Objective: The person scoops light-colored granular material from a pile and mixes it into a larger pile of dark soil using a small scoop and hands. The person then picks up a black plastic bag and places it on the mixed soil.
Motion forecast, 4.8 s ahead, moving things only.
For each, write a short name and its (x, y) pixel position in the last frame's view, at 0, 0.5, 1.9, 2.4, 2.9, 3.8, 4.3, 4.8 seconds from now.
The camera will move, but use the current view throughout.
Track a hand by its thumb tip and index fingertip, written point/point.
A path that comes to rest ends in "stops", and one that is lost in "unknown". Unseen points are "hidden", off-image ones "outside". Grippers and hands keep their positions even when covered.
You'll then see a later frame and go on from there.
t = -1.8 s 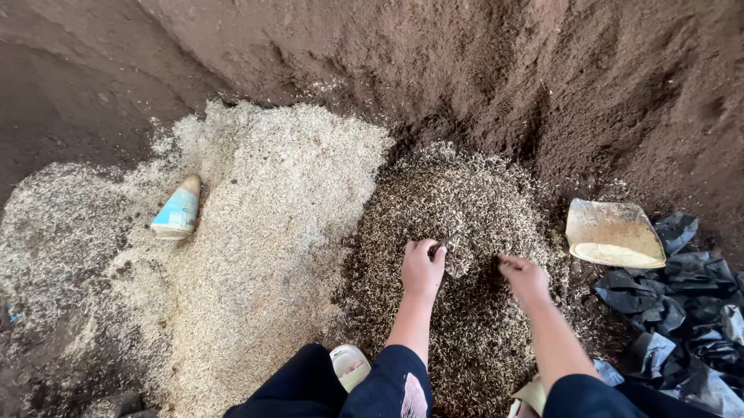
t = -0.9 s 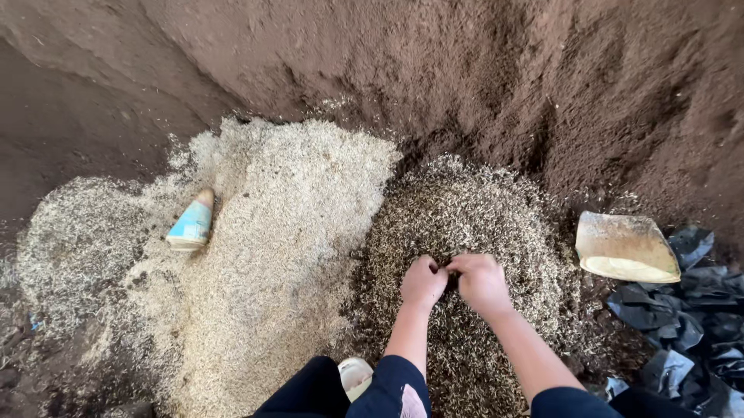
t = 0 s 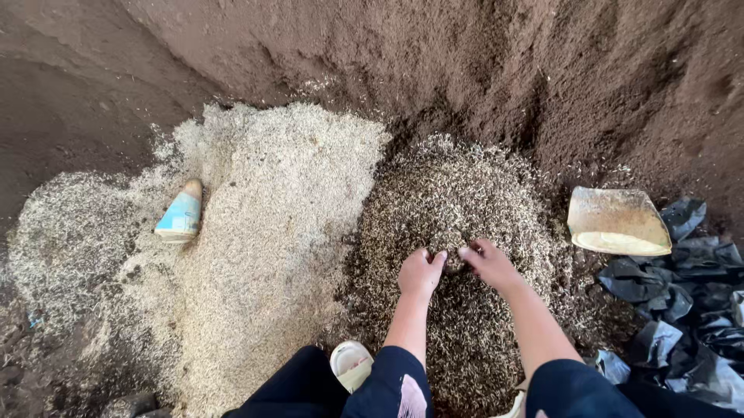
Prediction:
black planting bag filled with soil mix: (451, 258) (453, 268) (458, 265) (461, 261) (455, 267) (451, 262) (451, 257) (441, 241)
left hand: (442, 256)/(432, 274) (435, 257)/(429, 271) (437, 252)/(432, 263) (437, 253)/(432, 260) (434, 245)/(434, 243) (441, 253)/(430, 254) (440, 249)/(428, 260) (420, 229)/(414, 233)
right hand: (464, 255)/(475, 251) (486, 245)/(482, 237) (497, 262)/(505, 233) (471, 227)/(466, 223) (445, 277)/(460, 242) (455, 246)/(467, 230) (457, 248)/(470, 238) (446, 228)/(454, 227)

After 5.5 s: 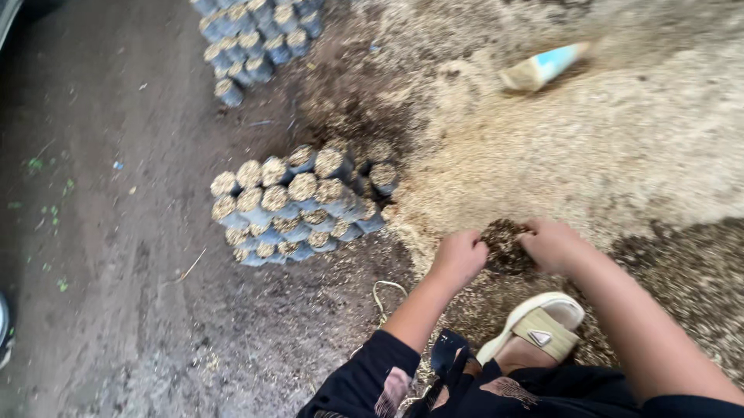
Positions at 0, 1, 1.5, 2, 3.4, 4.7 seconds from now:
black planting bag filled with soil mix: (506, 246) (374, 235) (374, 235) hidden hidden hidden
left hand: (482, 242)/(480, 243) (396, 264)/(390, 277) (503, 357)/(524, 340) outside outside outside
right hand: (519, 235)/(523, 227) (449, 216)/(453, 201) (641, 256)/(647, 229) outside outside outside

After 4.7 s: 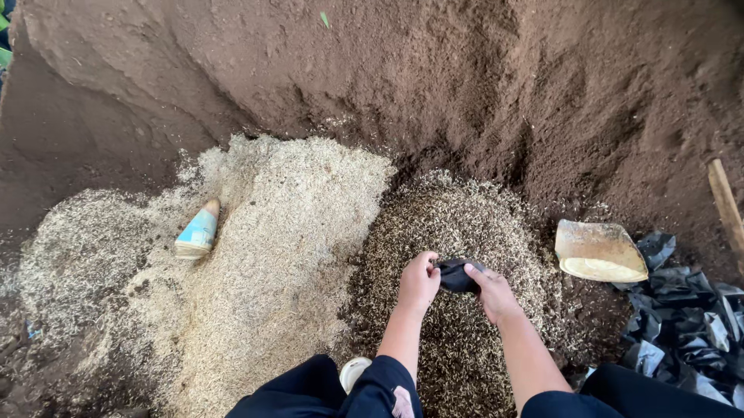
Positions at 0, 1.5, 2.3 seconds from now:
left hand: (437, 268)/(435, 256) (425, 254)/(428, 264) (441, 263)/(441, 257)
right hand: (467, 264)/(462, 265) (455, 305)/(435, 301) (479, 250)/(460, 258)

